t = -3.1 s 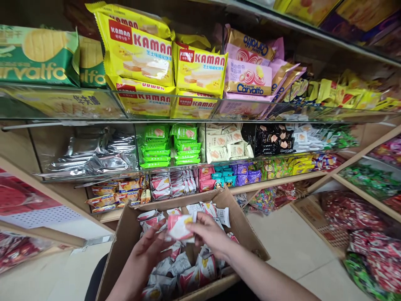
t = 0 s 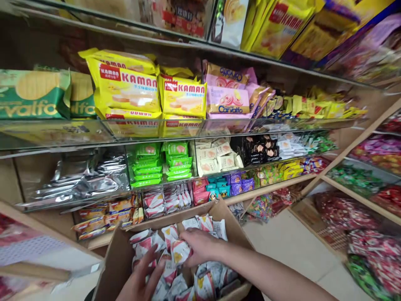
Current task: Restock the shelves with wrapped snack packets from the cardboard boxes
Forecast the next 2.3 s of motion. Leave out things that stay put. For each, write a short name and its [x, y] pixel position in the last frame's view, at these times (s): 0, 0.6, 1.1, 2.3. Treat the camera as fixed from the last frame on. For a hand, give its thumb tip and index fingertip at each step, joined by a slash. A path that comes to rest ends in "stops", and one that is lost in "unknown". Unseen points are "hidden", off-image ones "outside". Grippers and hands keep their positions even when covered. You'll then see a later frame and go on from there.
white and pink snack packet: [180, 252] [182, 253] [183, 255] [160, 234]
left hand: [155, 266]/[156, 251] [171, 236]/[176, 247] [168, 239]/[170, 261] [154, 227]/[147, 223]
right hand: [181, 272]/[177, 245] [195, 231]/[191, 241] [198, 227]/[198, 243] [196, 204]/[200, 199]

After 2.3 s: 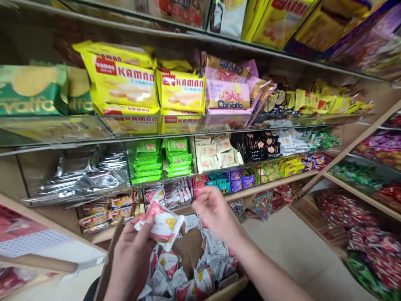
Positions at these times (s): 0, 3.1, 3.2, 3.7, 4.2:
white and pink snack packet: hidden [166, 230] [167, 240] [175, 245] [176, 255]
left hand: [157, 218]/[150, 214] [137, 272]/[137, 249] [142, 265]/[142, 244] [164, 235]/[167, 241] [159, 236]/[164, 243]
right hand: [198, 197]/[202, 192] [165, 240]/[168, 226] [164, 248]/[165, 231] [187, 221]/[187, 235] [189, 226]/[194, 242]

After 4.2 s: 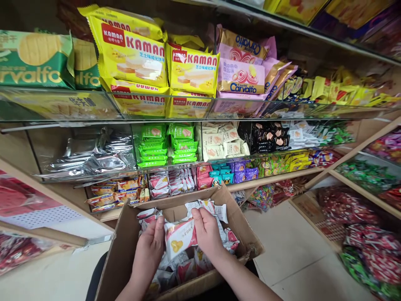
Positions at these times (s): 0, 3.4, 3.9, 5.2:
white and pink snack packet: hidden [172, 224] [181, 220] [181, 225]
left hand: [165, 218]/[169, 225] [150, 236]/[147, 222] [176, 213]/[178, 212] [172, 211]/[172, 225]
right hand: [193, 211]/[197, 226] [169, 229]/[173, 219] [190, 203]/[195, 217] [195, 211]/[191, 221]

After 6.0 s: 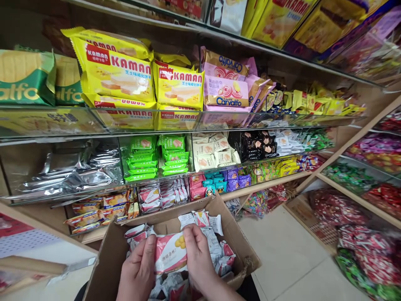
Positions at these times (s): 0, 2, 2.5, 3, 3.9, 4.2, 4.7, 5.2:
white and pink snack packet: hidden hidden hidden [170, 248] [173, 249] [175, 252] [172, 262] [174, 252]

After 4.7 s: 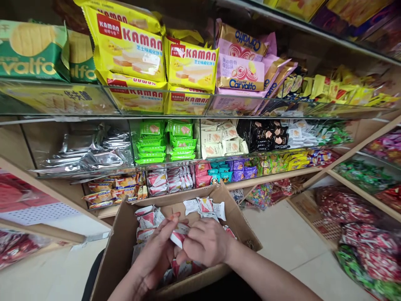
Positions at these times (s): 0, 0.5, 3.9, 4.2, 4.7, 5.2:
white and pink snack packet: hidden hidden [183, 223] [189, 224] [182, 232] [181, 233]
left hand: [177, 218]/[180, 212] [178, 224]/[165, 201] [176, 216]/[175, 220] [179, 215]/[178, 221] [170, 220]/[169, 234] [170, 220]/[169, 236]
right hand: [185, 246]/[192, 250] [194, 220]/[196, 230] [188, 215]/[188, 211] [200, 206]/[195, 218] [197, 214]/[193, 224] [196, 211]/[193, 224]

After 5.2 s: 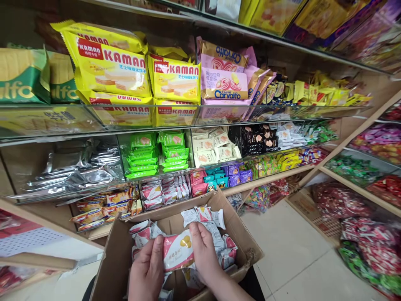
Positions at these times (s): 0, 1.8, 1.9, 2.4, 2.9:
white and pink snack packet: [178, 251] hidden hidden hidden [169, 193]
right hand: [193, 224]/[191, 239] [170, 184]/[173, 183] [168, 184]/[172, 180] [172, 180]/[171, 178] [173, 193]/[176, 190]

